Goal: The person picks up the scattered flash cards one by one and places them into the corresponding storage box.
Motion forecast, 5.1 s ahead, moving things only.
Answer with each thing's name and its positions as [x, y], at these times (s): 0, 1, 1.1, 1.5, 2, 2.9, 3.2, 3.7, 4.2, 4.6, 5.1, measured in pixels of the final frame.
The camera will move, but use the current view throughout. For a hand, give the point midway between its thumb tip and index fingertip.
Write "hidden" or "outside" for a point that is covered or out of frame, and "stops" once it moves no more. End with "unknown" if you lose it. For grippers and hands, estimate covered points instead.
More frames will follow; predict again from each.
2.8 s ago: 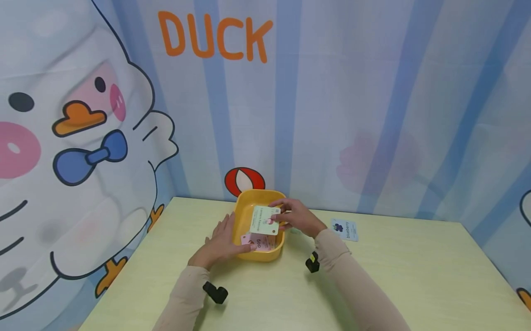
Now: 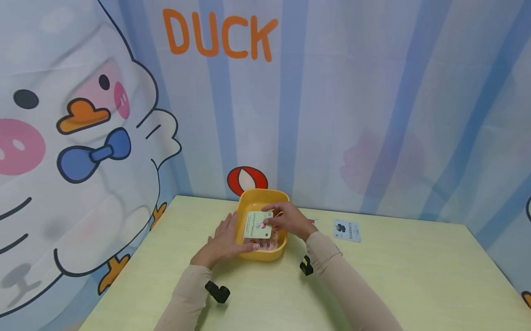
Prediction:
light green flash card with a small red fruit picture: [259, 224] [258, 226] [258, 226] [258, 227] [259, 230] [257, 235] stops
right hand: [262, 213] [262, 215] [262, 215] [262, 216] [262, 216] [274, 213] [284, 213] [304, 214] [317, 214] [325, 213] [329, 214]

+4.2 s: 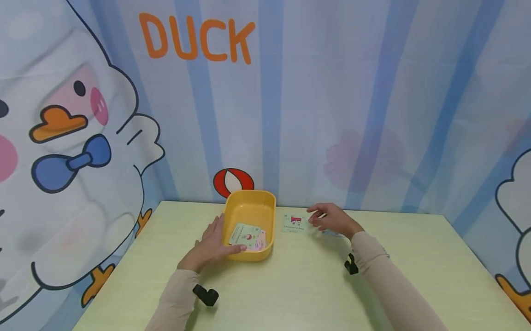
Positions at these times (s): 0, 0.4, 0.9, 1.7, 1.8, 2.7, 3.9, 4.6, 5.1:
right hand: [304, 212] [311, 210] [315, 211] [321, 212] [321, 213] [322, 216] [323, 218] stops

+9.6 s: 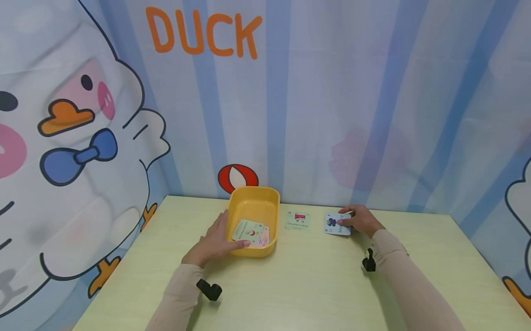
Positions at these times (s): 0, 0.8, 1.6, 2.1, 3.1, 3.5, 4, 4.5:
light blue blueberry flash card: [338, 224] [336, 223] [334, 219] [332, 217] [326, 210] [323, 208] [317, 205] [312, 206]
right hand: [332, 214] [332, 213] [330, 209] [328, 206] [322, 199] [318, 198] [313, 196] [308, 196]

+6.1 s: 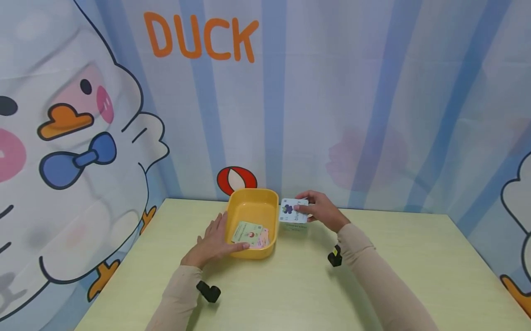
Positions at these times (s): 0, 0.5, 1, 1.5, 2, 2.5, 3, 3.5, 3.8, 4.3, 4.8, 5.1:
light blue blueberry flash card: [294, 211] [287, 212] [282, 214] [278, 217] [273, 219] [269, 220] [264, 220] [260, 220] [257, 221] [255, 223] [253, 223] [251, 223]
right hand: [292, 200] [286, 202] [281, 204] [276, 206] [272, 208] [268, 209] [264, 208] [260, 209] [257, 210] [256, 211] stops

